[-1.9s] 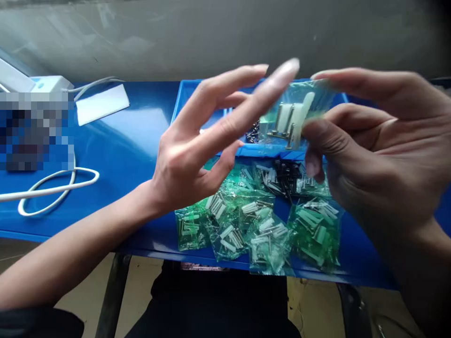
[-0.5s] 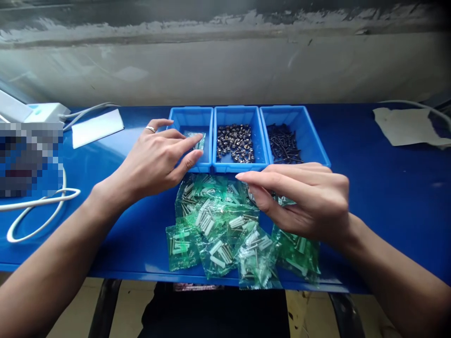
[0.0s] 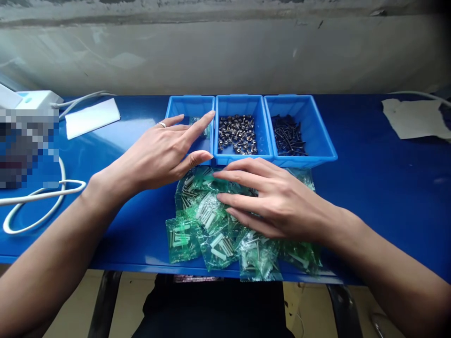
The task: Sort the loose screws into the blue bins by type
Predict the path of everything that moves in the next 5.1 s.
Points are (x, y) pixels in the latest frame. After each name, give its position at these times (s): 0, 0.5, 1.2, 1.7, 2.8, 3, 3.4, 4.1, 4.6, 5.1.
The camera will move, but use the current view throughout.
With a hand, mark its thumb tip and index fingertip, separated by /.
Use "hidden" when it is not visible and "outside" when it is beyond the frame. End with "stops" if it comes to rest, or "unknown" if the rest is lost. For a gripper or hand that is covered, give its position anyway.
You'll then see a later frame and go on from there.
green bag of screws and anchors: (227, 188) (243, 137) (265, 117) (278, 97) (246, 132) (247, 146) (253, 150) (196, 129) (198, 126) (198, 126)
left hand: (211, 157)/(212, 111) (214, 160)/(218, 106) (219, 160)/(226, 121) (215, 157)/(222, 138) (222, 137)/(214, 98) (222, 138)/(234, 116) (232, 167)/(260, 153) (187, 113)/(189, 106) (212, 152)/(209, 133) (210, 151)/(208, 118)
right hand: (231, 206)/(221, 198) (281, 153)/(259, 134) (277, 140)/(271, 110) (288, 132)/(288, 94) (267, 163)/(285, 90) (267, 160)/(261, 142) (268, 152)/(273, 129) (283, 137)/(271, 134) (232, 215)/(227, 198) (232, 208)/(223, 196)

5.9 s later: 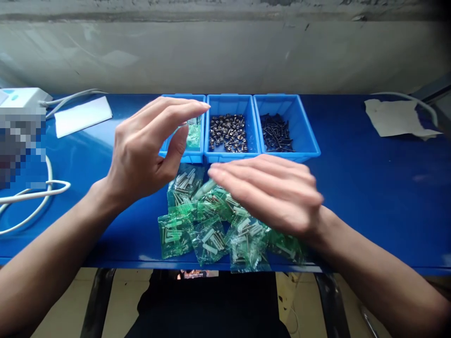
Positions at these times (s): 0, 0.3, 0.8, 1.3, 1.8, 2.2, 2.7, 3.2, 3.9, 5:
clear green bag of screws and anchors: (210, 193) (239, 147) (221, 140) (236, 163) (185, 134) (187, 138) stops
left hand: (188, 133)/(211, 108) (211, 158)/(241, 145) (212, 146)/(218, 114) (213, 162)/(239, 161) (176, 128)/(184, 120) (195, 140)/(192, 146) (198, 146)/(200, 138) (192, 120)/(190, 126) (202, 119)/(195, 120) (199, 128)/(199, 128)
right hand: (226, 192)/(205, 186) (250, 155)/(250, 141) (252, 169)/(241, 133) (243, 162)/(247, 128) (251, 154)/(241, 150) (235, 208)/(227, 191) (228, 202)/(214, 187) (223, 199)/(213, 189) (221, 203)/(212, 193) (188, 198)/(197, 203)

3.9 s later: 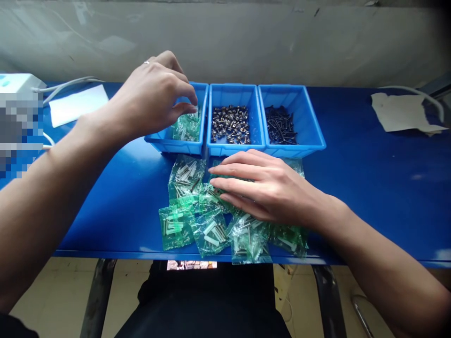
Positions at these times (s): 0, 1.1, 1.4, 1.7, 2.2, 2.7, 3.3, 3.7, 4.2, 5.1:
clear green bag of screws and anchors: (248, 234) (248, 234) (248, 234) (248, 234) (248, 234) (248, 234) (248, 234) (248, 234) (248, 206) (240, 155)
small shiny metal screw: hidden hidden (217, 191) (217, 191) (217, 191) (207, 190) (236, 139) hidden hidden hidden
left hand: (204, 109)/(196, 111) (201, 116)/(201, 119) (192, 119)/(200, 108) (208, 150)/(217, 133) (203, 150)/(216, 137) (202, 151)/(212, 135) (204, 150)/(215, 137) (202, 150)/(218, 137) (202, 151)/(216, 135) (215, 159)/(238, 142)
right hand: (224, 195)/(214, 185) (189, 190)/(198, 195) (224, 160)/(212, 157) (275, 135)/(269, 122) (253, 155)/(241, 139) (220, 187)/(213, 188) (244, 158)/(236, 145) (233, 249)/(219, 212) (228, 217)/(221, 206) (255, 146)/(245, 134)

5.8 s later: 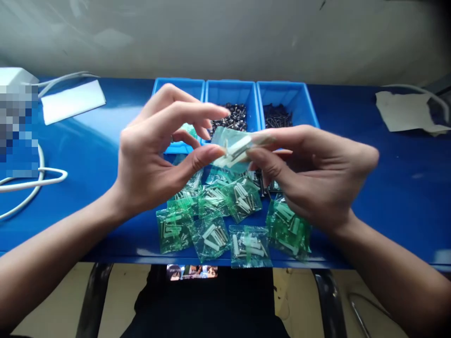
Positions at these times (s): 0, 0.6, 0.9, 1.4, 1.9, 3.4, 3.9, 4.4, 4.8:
clear green bag of screws and anchors: (236, 150) (178, 98) (181, 119) (181, 119) hidden hidden hidden hidden hidden
green bag of screws and anchors: (211, 239) (211, 239) (211, 239) (211, 239) (211, 239) (249, 139) (233, 122) (243, 140) (211, 112)
left hand: (229, 151)/(235, 124) (164, 87)/(167, 83) (163, 105)/(176, 97) (207, 155)/(214, 113) (206, 152)/(221, 125) (208, 157)/(254, 136) (214, 131)/(211, 80) (214, 144)/(225, 93) (191, 122)/(200, 89)
right hand: (246, 155)/(247, 139) (263, 145)/(251, 142) (250, 168)/(233, 169) (253, 147)/(246, 130) (217, 239)/(206, 212) (278, 142)/(266, 130) (263, 162)/(253, 128) (266, 141)/(275, 120) (265, 152)/(259, 115)

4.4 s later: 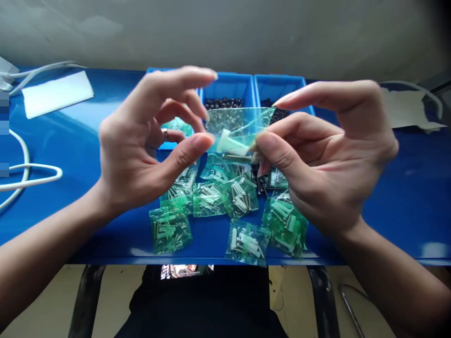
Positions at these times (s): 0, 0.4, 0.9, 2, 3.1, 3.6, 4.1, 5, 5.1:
green bag of screws and anchors: (238, 134) (203, 104) (173, 110) hidden hidden hidden hidden hidden hidden
green bag of screws and anchors: (210, 198) (210, 198) (210, 198) (232, 132) (233, 133) (192, 103) (175, 111) stops
clear green bag of screws and anchors: (247, 242) (247, 242) (247, 242) (247, 242) (247, 242) (247, 242) (247, 242) (235, 236) (231, 230)
left hand: (207, 139)/(218, 82) (182, 115)/(191, 78) (160, 89)/(160, 77) (200, 154)/(242, 130) (198, 143)/(208, 110) (170, 119)/(197, 99) (152, 118)/(166, 110) (169, 119)/(196, 95) (178, 132)/(204, 99)
right hand: (262, 136)/(272, 113) (261, 147)/(254, 106) (248, 168)/(229, 172) (257, 152)/(244, 124) (243, 157)/(245, 149) (263, 129)/(246, 135) (242, 161)/(236, 171) (231, 234)/(227, 221) (227, 231)/(227, 217)

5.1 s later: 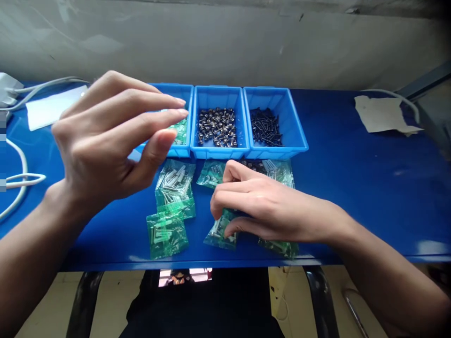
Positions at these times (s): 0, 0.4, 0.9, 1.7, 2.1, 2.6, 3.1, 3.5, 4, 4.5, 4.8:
clear green bag of screws and anchors: (223, 231) (228, 152) (212, 141) (209, 155) (213, 155) (172, 125) (164, 116) (164, 116) hidden hidden hidden
bright green bag of screws and anchors: (167, 235) (167, 235) (167, 235) (167, 235) (167, 235) (167, 235) (167, 235) (165, 241) (222, 152) (210, 123) (236, 135)
left hand: (173, 142)/(195, 113) (205, 167)/(234, 149) (199, 148)/(217, 128) (200, 152)/(211, 141) (202, 157)/(223, 137) (177, 131)/(175, 111) (195, 156)/(192, 116) (189, 149)/(189, 109) (197, 161)/(219, 115) (196, 139)/(198, 128) (194, 135)/(198, 130)
right hand: (221, 233)/(220, 220) (235, 161)/(238, 139) (247, 145)/(243, 141) (230, 167)/(237, 155) (237, 151)/(257, 124) (210, 211)/(193, 210) (192, 238)/(162, 226) (195, 231)/(179, 215) (238, 144)/(231, 128) unknown

